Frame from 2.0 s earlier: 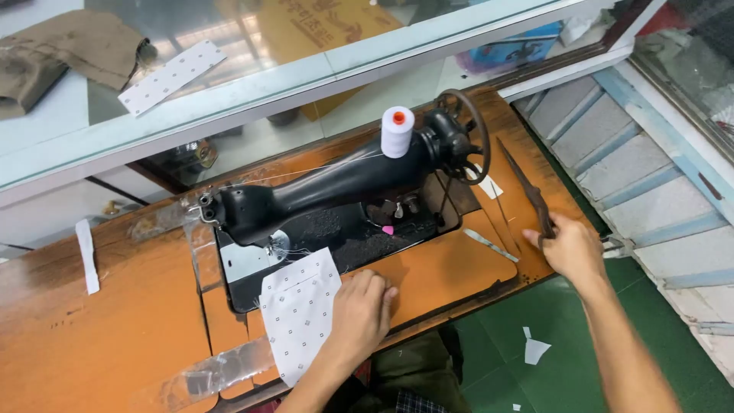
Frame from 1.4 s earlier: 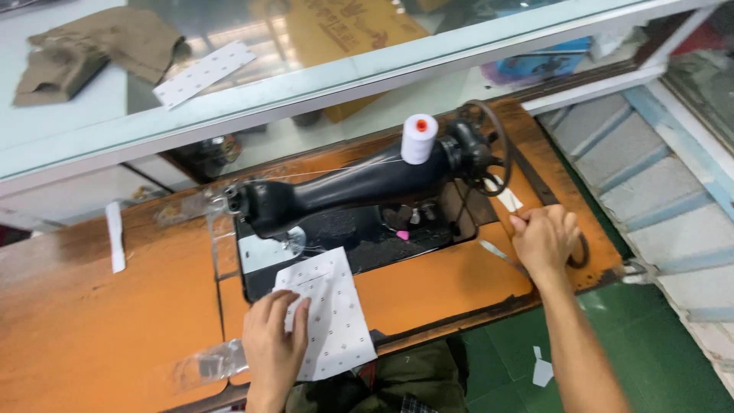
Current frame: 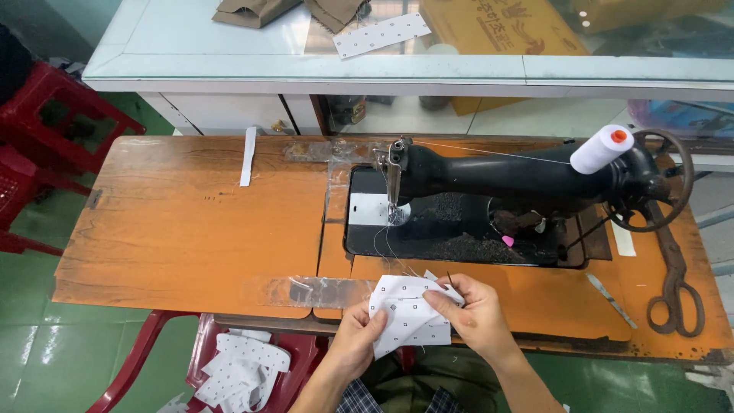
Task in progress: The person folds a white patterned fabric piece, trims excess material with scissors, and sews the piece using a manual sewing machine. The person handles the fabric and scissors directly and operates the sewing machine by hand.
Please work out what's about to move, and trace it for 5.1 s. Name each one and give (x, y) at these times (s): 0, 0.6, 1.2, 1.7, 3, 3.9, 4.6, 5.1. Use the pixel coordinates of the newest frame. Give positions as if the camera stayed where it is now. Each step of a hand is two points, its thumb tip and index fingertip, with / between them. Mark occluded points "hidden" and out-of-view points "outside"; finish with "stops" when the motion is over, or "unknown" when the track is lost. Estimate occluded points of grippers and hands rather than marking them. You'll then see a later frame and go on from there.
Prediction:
white patterned fabric piece: (411, 312) (423, 296) (420, 296) (411, 291) (422, 291) (419, 299) (421, 310) (419, 298)
thin metal pick tool: (451, 281) (425, 303) (469, 370) (442, 302) (406, 294) (406, 301) stops
left hand: (385, 310)/(403, 307) (396, 294)/(412, 296) (391, 290)/(407, 292) (385, 280)/(398, 277) (396, 285)/(406, 281) (392, 295)/(404, 296) (396, 298)/(410, 299) (387, 296)/(402, 300)
right hand: (429, 296)/(431, 294) (427, 326)/(429, 304) (484, 332)/(471, 314) (435, 327)/(437, 291) (423, 316)/(416, 295) (419, 326)/(413, 301) (465, 318)/(462, 308) (423, 326)/(415, 308)

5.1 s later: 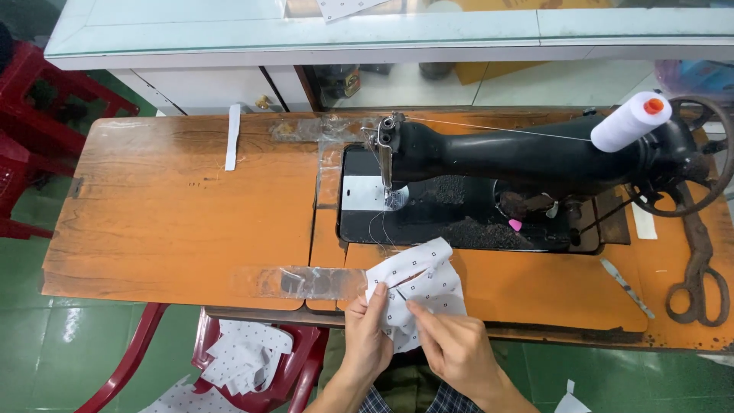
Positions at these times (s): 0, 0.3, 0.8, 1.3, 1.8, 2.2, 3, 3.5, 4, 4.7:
white patterned fabric piece: (416, 289) (416, 291) (415, 294) (395, 296) (361, 296) (331, 293) (357, 294) (352, 290) (366, 298) (366, 287)
thin metal pick tool: (403, 296) (400, 293) (399, 296) (421, 278) (371, 263) (379, 259) (394, 252) (361, 287) (377, 274) (398, 256)
left hand: (382, 287)/(398, 291) (382, 286)/(398, 284) (384, 287)/(398, 289) (372, 278)/(385, 290) (348, 276)/(342, 309) (290, 271)/(295, 299) (333, 285)/(347, 278) (334, 289)/(348, 281) (356, 297)/(365, 289) (358, 292)/(340, 275)
right hand: (420, 321)/(411, 302) (416, 318)/(408, 296) (417, 319)/(406, 298) (404, 308)/(413, 265) (362, 279)/(358, 289) (392, 284)/(392, 300) (384, 270)/(393, 243) (379, 314)/(369, 291) (389, 305)/(385, 286) (410, 275)/(406, 258)

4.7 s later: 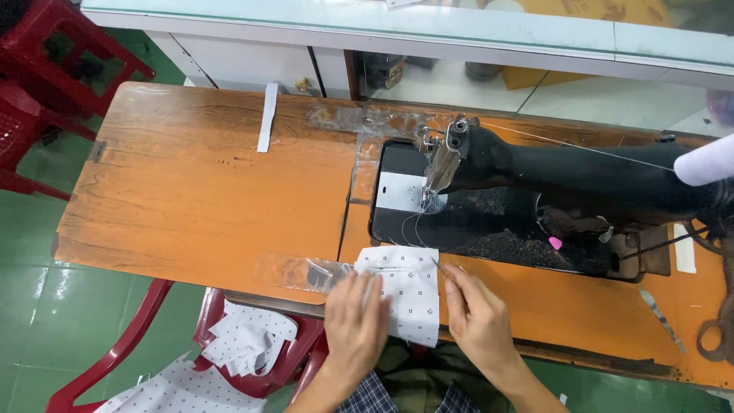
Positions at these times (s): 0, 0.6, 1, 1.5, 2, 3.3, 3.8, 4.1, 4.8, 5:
white patterned fabric piece: (401, 293) (396, 276) (396, 275) (401, 281) (407, 292) (436, 324) (408, 307) (431, 325) (431, 328) (434, 335)
thin metal pick tool: (438, 265) (407, 276) (409, 274) (470, 243) hidden hidden hidden hidden hidden hidden
left hand: (391, 297)/(377, 278) (412, 309)/(399, 272) (412, 308)/(400, 271) (414, 310)/(401, 275) (380, 275)/(365, 282) (435, 313)/(440, 311) (403, 292)/(411, 292) (435, 312)/(443, 312) (419, 307)/(430, 314) (419, 308)/(430, 326)
right hand: (450, 286)/(446, 267) (417, 300)/(411, 283) (417, 299)/(412, 279) (469, 267)/(476, 251) (477, 266)/(484, 252) (467, 328)/(470, 319) (502, 324)/(494, 335) (455, 320)/(454, 316) (463, 327)/(460, 324) (458, 335)/(458, 331)

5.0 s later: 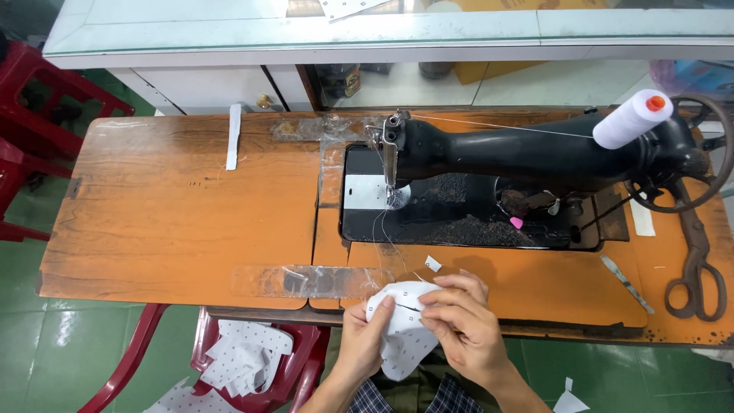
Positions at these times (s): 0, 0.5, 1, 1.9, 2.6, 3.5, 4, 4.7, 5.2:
white patterned fabric piece: (404, 324) (394, 308) (396, 318) (391, 309) (394, 316) (410, 330) (404, 302) stops
left hand: (390, 300)/(403, 317) (364, 296)/(381, 306) (388, 304)/(387, 290) (394, 306)/(392, 299) (397, 308)/(399, 295) (383, 300)/(407, 298) (384, 307)/(393, 333) (383, 305)/(395, 328) (373, 302)/(392, 317)
right hand: (421, 319)/(422, 316) (448, 304)/(449, 302) (427, 312)/(439, 288) (411, 303)/(411, 297) (415, 309)/(415, 305) (423, 306)/(425, 276) (404, 326)/(411, 298) (406, 318)/(415, 300) (417, 309)/(427, 294)

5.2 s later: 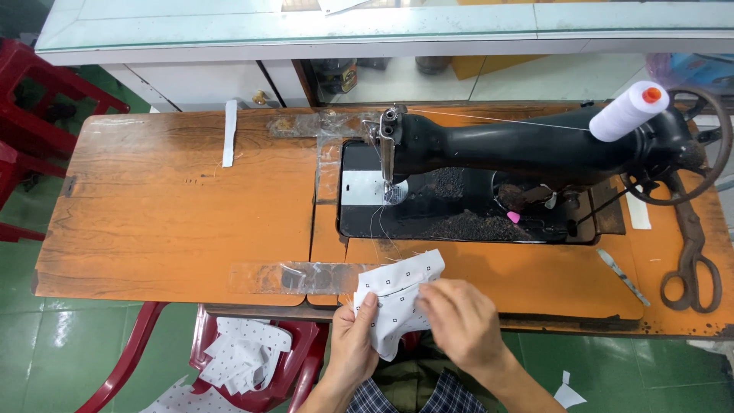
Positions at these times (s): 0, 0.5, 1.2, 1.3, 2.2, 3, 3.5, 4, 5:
white patterned fabric piece: (398, 298) (398, 297) (403, 302) (398, 301) (396, 302) (383, 295) (377, 298) (381, 296) (391, 331)
left hand: (371, 296)/(389, 311) (385, 302)/(394, 323) (378, 302)/(400, 304) (370, 298)/(393, 298) (383, 297)/(387, 287) (377, 295)/(378, 278) (381, 304)/(382, 287) (386, 302)/(382, 283) (362, 361)/(310, 333)
right hand: (414, 301)/(424, 287) (421, 300)/(421, 291) (462, 272)/(462, 265) (475, 256)/(467, 245) (433, 285)/(432, 246) (439, 304)/(433, 296) (411, 300)/(409, 293) (460, 280)/(457, 276) (417, 297)/(389, 288)

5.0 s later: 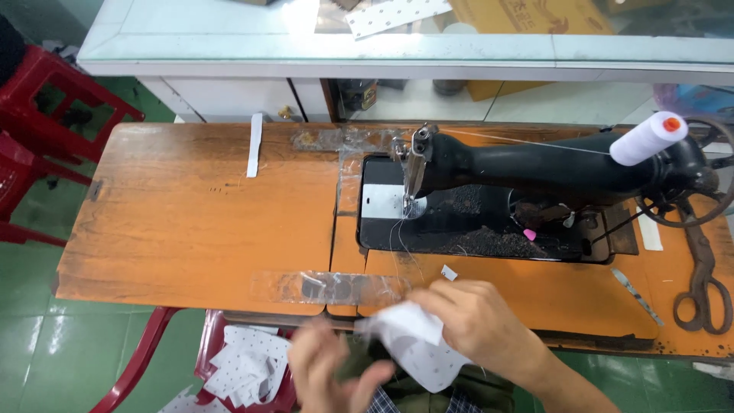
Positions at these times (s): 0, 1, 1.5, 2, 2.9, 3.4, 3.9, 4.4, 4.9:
white patterned fabric piece: (415, 342) (435, 275) (411, 264) (402, 264) (426, 278) (428, 278) (436, 283) (441, 288) (488, 331)
large rusty scissors: (702, 266) outside (551, 329) (538, 319) (531, 314) (524, 313) (518, 311) (548, 279) (500, 293)
left hand: (391, 370)/(342, 340) (433, 275)/(428, 257) (406, 266)/(406, 249) (405, 272)/(396, 249) (436, 294)/(435, 270) (435, 295)/(435, 276) (444, 302)/(442, 280) (453, 306)/(444, 270) (480, 384)/(446, 296)
right hand: (440, 309)/(414, 299) (706, 303)/outside (558, 386)/(576, 327) (543, 378)/(562, 323) (541, 377)/(557, 312) (542, 376)/(553, 311) (533, 371)/(545, 310) (499, 341)/(523, 304) (501, 343)/(491, 297)

